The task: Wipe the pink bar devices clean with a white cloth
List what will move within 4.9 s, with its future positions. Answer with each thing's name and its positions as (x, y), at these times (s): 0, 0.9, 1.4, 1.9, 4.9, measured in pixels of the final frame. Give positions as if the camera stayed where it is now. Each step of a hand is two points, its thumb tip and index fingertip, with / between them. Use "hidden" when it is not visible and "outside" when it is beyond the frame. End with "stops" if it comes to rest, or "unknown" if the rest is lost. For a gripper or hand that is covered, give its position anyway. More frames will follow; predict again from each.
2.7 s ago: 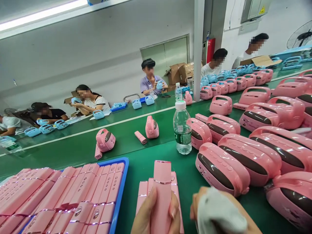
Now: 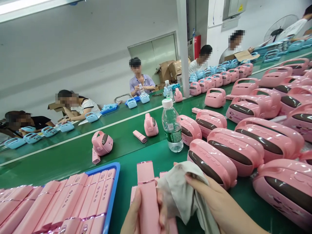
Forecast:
white cloth: (185, 192) (190, 192) (190, 195) (188, 194) (229, 85)
clear water bottle with green label: (172, 126) (172, 126) (172, 126) (172, 126) outside
pink bar device: (148, 198) (164, 205) (163, 207) hidden hidden
left hand: (144, 186)/(160, 195) (159, 192)/(177, 192) (162, 191)/(180, 225) unknown
right hand: (185, 171)/(176, 167) (188, 184)/(174, 169) (187, 189)/(173, 173) (183, 185)/(170, 172) (242, 57)/(227, 61)

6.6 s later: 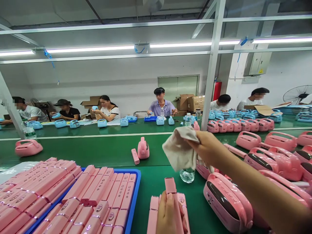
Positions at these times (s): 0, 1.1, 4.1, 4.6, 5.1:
white cloth: (179, 148) (163, 196) (169, 182) (179, 190) (191, 200)
pink bar device: (172, 200) hidden (149, 178) (149, 184) (149, 184)
pink bar device: hidden hidden hidden (78, 228) (173, 201)
left hand: (166, 190)/(176, 200) (158, 192)/(170, 193) (153, 210)/(151, 177) outside/(88, 230) (177, 202)/(175, 199)
right hand: (186, 137)/(189, 146) (166, 225)/(157, 201) (168, 185)/(167, 178) unknown

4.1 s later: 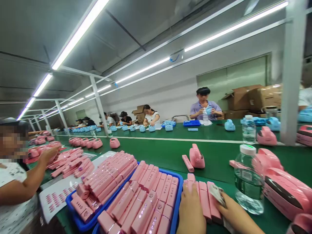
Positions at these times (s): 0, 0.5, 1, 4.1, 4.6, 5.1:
white cloth: (218, 197) (231, 210) (252, 230) hidden hidden outside
pink bar device: hidden (141, 199) (220, 215) (207, 189) (200, 194) (200, 194)
left hand: (198, 215)/(194, 183) (146, 215)/(146, 204) (226, 218)/(223, 215) (219, 209)/(212, 181) (177, 188)/(174, 173) (147, 182)/(145, 181)

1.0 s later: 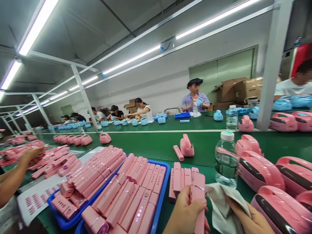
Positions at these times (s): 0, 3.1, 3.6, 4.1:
white cloth: (225, 207) hidden hidden (212, 217)
pink bar device: (198, 198) (190, 175) (183, 180) (183, 180)
left hand: (202, 200)/(201, 197) (198, 192)/(194, 168) (161, 178)/(159, 163) (132, 175)/(130, 174)

